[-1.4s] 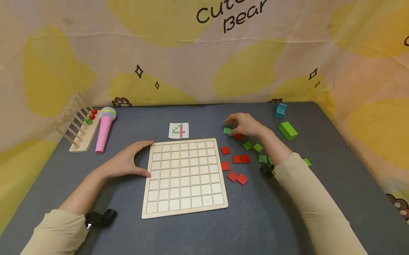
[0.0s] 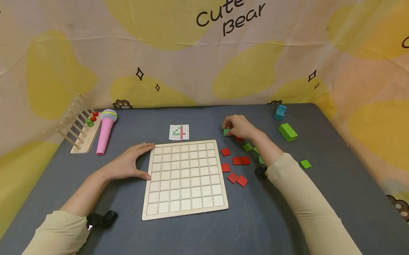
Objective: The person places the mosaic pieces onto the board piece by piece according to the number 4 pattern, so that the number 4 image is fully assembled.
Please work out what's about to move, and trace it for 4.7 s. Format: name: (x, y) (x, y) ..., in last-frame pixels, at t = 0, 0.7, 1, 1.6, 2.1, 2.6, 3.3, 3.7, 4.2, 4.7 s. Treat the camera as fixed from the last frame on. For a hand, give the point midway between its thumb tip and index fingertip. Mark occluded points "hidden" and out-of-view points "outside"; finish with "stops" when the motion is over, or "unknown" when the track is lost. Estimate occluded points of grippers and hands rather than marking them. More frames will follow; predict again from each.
green square tile: (226, 132) (205, 135) (198, 138) (193, 147) stops
right hand: (222, 131) (202, 134) (194, 136) (189, 144) (189, 145) (190, 146) (194, 142) (215, 133) (237, 129) (244, 132)

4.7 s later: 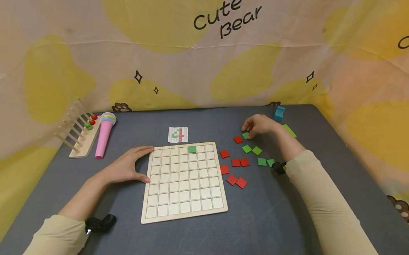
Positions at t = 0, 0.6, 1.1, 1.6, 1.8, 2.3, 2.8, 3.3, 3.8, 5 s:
green square tile: (246, 135) (246, 135) (247, 136) (244, 135) (242, 134) (228, 134) (207, 139) (191, 141) (184, 145) (184, 158)
right hand: (243, 134) (245, 136) (246, 135) (243, 134) (241, 133) (224, 134) (204, 138) (187, 138) (181, 143) (182, 155)

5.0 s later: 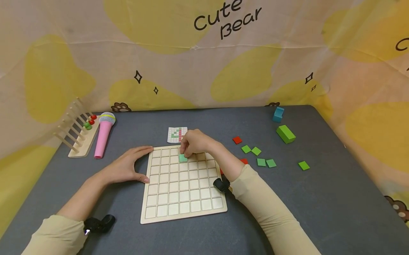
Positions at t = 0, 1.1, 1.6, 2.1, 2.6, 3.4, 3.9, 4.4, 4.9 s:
lime green square tile: (246, 149) (246, 149) (246, 149) (246, 149) (246, 149) (246, 149) (247, 149) (242, 144) (222, 142)
right hand: (181, 155) (202, 139) (231, 134) (243, 140) (244, 145) (244, 149) (245, 148) (240, 142) (220, 141)

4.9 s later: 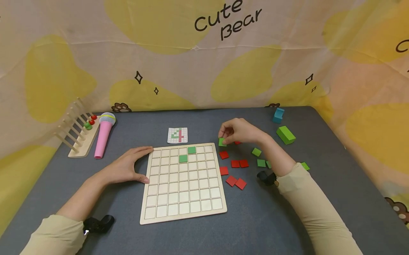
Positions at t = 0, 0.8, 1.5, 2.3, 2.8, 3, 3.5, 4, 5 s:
lime green square tile: (222, 142) (200, 151) (186, 156) (171, 163) (174, 166) stops
right hand: (220, 142) (195, 149) (183, 154) (168, 161) (171, 164) (171, 164) (171, 166) (171, 165) (236, 139)

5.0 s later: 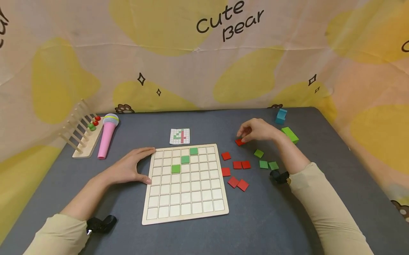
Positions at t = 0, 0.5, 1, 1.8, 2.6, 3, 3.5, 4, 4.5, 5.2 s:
lime green square tile: (259, 153) (259, 153) (259, 153) (256, 151) (250, 147) (238, 146) (219, 147) (196, 146) (178, 155) (165, 169)
right hand: (238, 140) (254, 147) (259, 152) (256, 153) (247, 145) (235, 145) (214, 145) (192, 145) (174, 154) (162, 166)

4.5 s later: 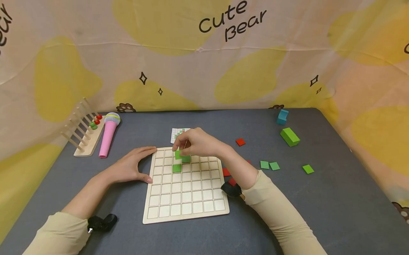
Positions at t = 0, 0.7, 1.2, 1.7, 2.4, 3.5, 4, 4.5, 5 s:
lime green square tile: (179, 154) (166, 168) (166, 175) (167, 178) stops
right hand: (175, 154) (163, 165) (164, 172) (164, 175) (164, 176) (214, 145) (242, 150) (257, 159) (262, 164)

